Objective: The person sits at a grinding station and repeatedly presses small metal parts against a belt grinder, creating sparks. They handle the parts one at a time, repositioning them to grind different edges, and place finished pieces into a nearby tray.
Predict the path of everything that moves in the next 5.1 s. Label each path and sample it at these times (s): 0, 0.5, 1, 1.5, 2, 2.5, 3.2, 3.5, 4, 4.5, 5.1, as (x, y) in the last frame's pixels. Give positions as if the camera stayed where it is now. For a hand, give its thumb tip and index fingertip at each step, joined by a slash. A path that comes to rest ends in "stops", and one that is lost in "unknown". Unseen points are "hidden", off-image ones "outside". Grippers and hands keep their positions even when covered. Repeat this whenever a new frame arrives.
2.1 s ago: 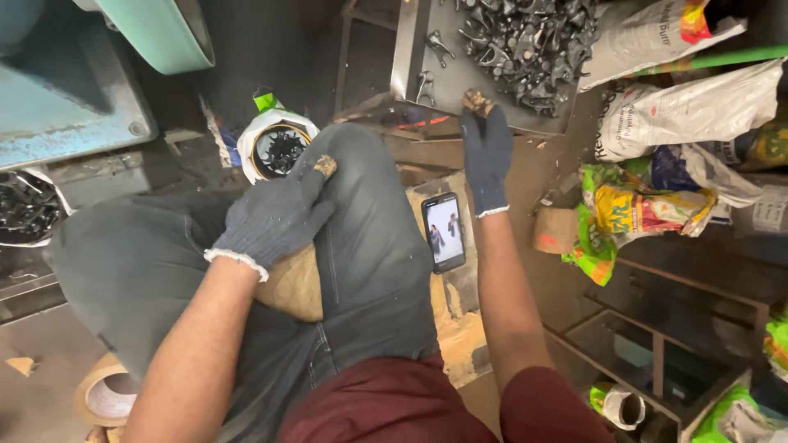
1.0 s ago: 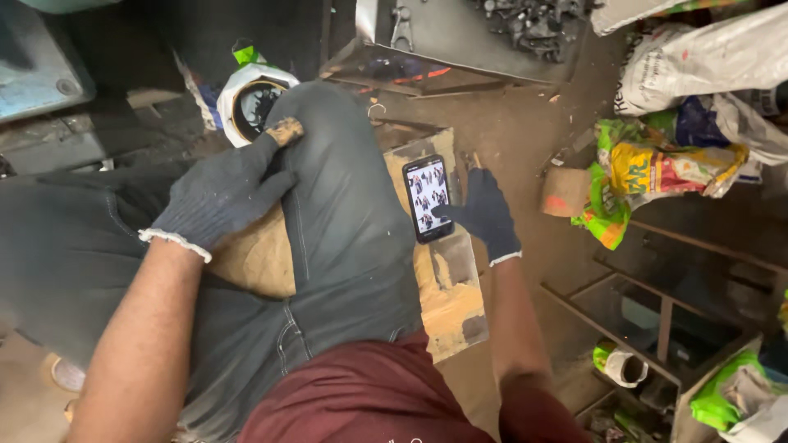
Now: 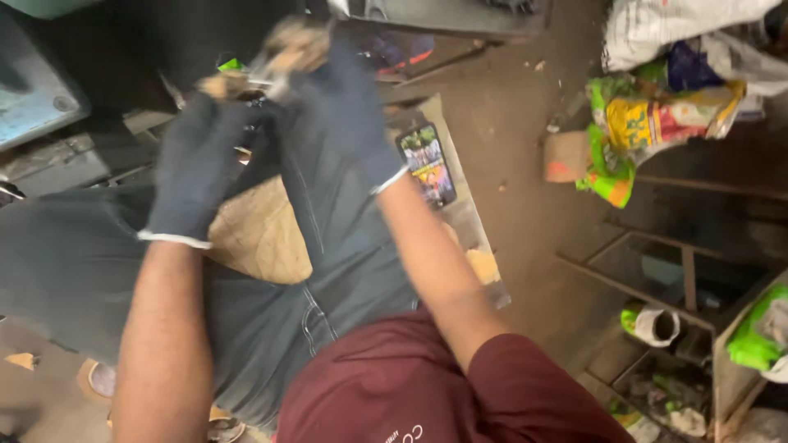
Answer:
forked metal part: (273, 76) (237, 108) (234, 114) (234, 108) (235, 108) (233, 109) (152, 76) (124, 58) (205, 12) (159, 52) (187, 28)
left hand: (247, 113)/(248, 110) (228, 131)/(211, 98) (232, 141)/(214, 119) (231, 137)/(211, 131) (229, 136)/(212, 127) (228, 136)/(213, 119) (125, 67)/(123, 79) (87, 64)/(107, 82) (171, 35)/(176, 43) (129, 57)/(133, 78) (163, 44)/(161, 66)
right hand: (302, 78)/(310, 53) (240, 127)/(245, 117) (240, 129)/(240, 133) (237, 132)/(235, 119) (236, 132)/(234, 119) (235, 131)/(234, 121) (159, 64)/(158, 59) (146, 69)/(134, 56) (203, 29)/(198, 14) (167, 54)/(157, 45) (190, 37)/(180, 18)

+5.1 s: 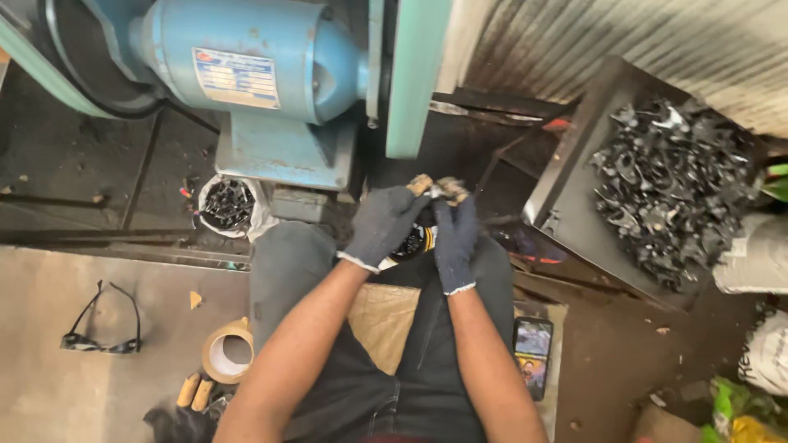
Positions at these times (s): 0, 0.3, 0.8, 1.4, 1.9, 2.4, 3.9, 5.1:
forked metal part: (438, 191) (414, 194) (399, 177) (417, 170) (414, 192) (397, 174) (401, 218) (405, 175)
left hand: (426, 196)/(412, 201) (408, 194)/(393, 201) (391, 177)/(390, 187) (412, 174)/(408, 180) (402, 203)/(398, 188) (390, 183)/(382, 190) (404, 218)/(398, 209) (393, 182)/(398, 184)
right hand: (439, 197)/(439, 185) (417, 204)/(418, 198) (407, 183)/(404, 183) (425, 184)/(426, 181) (415, 197)/(411, 192) (404, 186)/(403, 188) (386, 238)/(408, 207) (399, 190)/(393, 172)

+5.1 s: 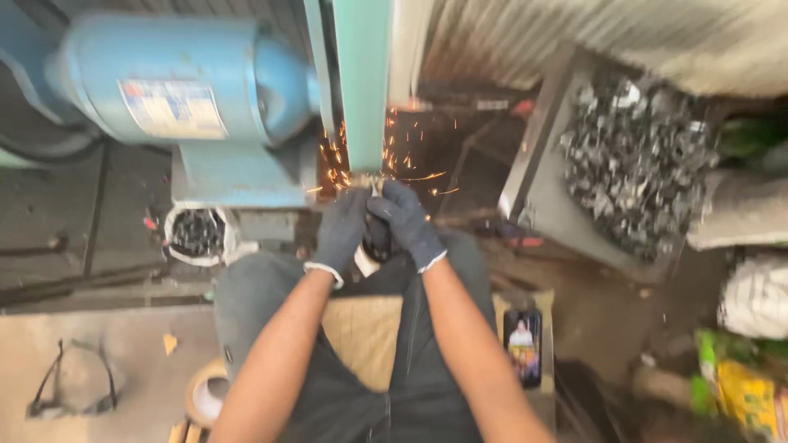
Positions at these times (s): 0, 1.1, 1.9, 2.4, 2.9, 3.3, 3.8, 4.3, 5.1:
forked metal part: (373, 183) (365, 184) (382, 201) (387, 178) (389, 220) hidden hidden hidden hidden
forked metal part: (527, 215) (527, 215) (527, 215) (527, 215) (527, 215) (543, 201) (402, 233) (404, 244) (352, 184)
left hand: (362, 193)/(367, 193) (361, 196)/(361, 194) (372, 211)/(374, 216) (381, 208)/(389, 199) (402, 255)/(394, 246) (414, 258)/(411, 240) (401, 250)/(404, 231) (402, 263)/(403, 231) (344, 188)/(341, 199)
right hand: (369, 201)/(360, 182) (361, 193)/(353, 184) (390, 199)/(397, 180) (402, 178)/(406, 162) (535, 197)/(552, 198) (534, 195)/(549, 180) (400, 251)/(419, 233) (401, 257)/(404, 248) (359, 189)/(360, 182)

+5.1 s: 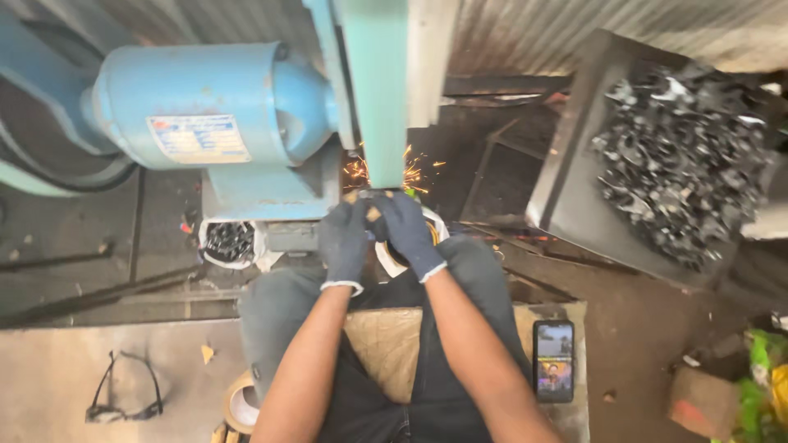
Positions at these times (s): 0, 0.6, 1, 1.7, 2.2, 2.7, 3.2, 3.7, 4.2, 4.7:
forked metal part: (373, 196) (436, 212) (390, 193) (401, 209) (388, 197) (404, 193) (400, 208) (393, 217) (386, 192) (401, 190)
left hand: (365, 201)/(363, 211) (421, 220)/(416, 226) (389, 198)/(383, 215) (394, 213)/(393, 204) (382, 199)/(383, 207) (396, 193)/(394, 203) (400, 227)/(391, 217) (397, 232)/(390, 218) (388, 203)/(381, 206) (401, 202)/(393, 206)
right hand: (380, 201)/(381, 193) (439, 224)/(440, 210) (406, 199)/(400, 195) (411, 217)/(411, 214) (401, 204)/(397, 204) (410, 199)/(407, 198) (408, 224)/(416, 222) (402, 230)/(405, 220) (401, 202)/(396, 200) (413, 198)/(411, 188)

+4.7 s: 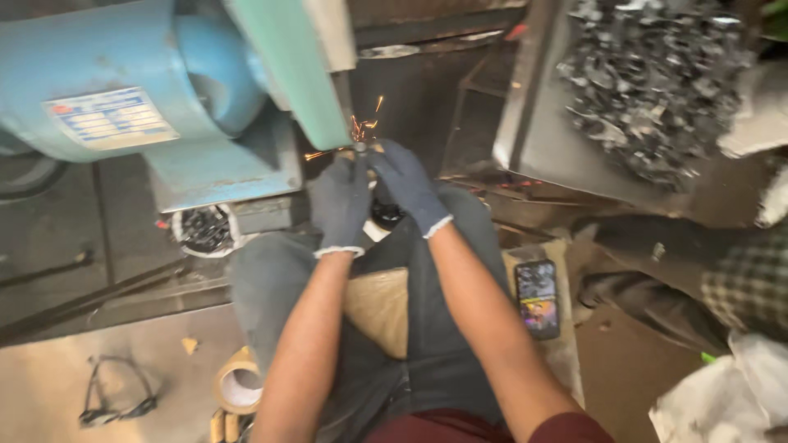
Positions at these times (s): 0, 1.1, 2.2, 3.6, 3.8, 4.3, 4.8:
forked metal part: (359, 148) (340, 153) (376, 180) (373, 217) (345, 183) (346, 150) (349, 153)
left hand: (358, 160)/(352, 166) (335, 162)/(331, 168) (365, 178)/(357, 178) (367, 211)/(378, 211) (350, 213)/(353, 192) (339, 160)/(350, 162) (335, 166)/(338, 164)
right hand: (373, 155)/(370, 145) (351, 156)/(352, 157) (371, 195)/(380, 169) (367, 237)/(357, 194) (348, 213)/(337, 183) (339, 158)/(332, 152) (345, 172)/(338, 154)

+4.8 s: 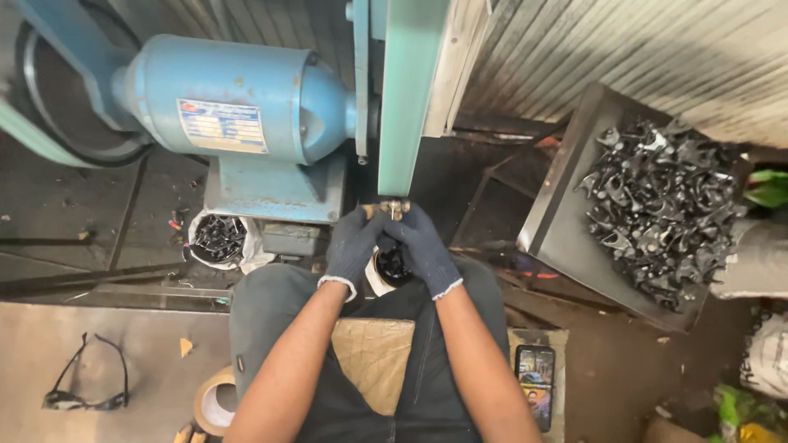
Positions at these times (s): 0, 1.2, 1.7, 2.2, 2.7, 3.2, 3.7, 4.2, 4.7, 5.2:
forked metal part: (394, 208) (403, 208) (408, 228) (413, 194) hidden hidden hidden hidden hidden hidden
forked metal part: hidden hidden hidden hidden hidden (577, 239) (410, 289) (410, 296) (392, 315) (407, 299)
forked metal part: hidden hidden hidden hidden hidden (556, 252) (569, 265) stops
left hand: (381, 216)/(380, 214) (389, 215)/(398, 215) (397, 227)/(395, 238) (406, 210)/(408, 207) (422, 274)/(411, 265) (436, 349)/(450, 335) (411, 310)/(418, 306) (401, 298)/(416, 289) (391, 326)/(385, 301) (402, 319)/(398, 296)
right hand: (387, 223)/(384, 207) (391, 221)/(388, 207) (412, 226)/(420, 206) (427, 187)/(423, 177) (586, 227)/(601, 206) (565, 236)/(583, 227) (422, 291)/(423, 268) (418, 293)/(406, 270) (412, 312)/(397, 303) (408, 307)/(402, 306)

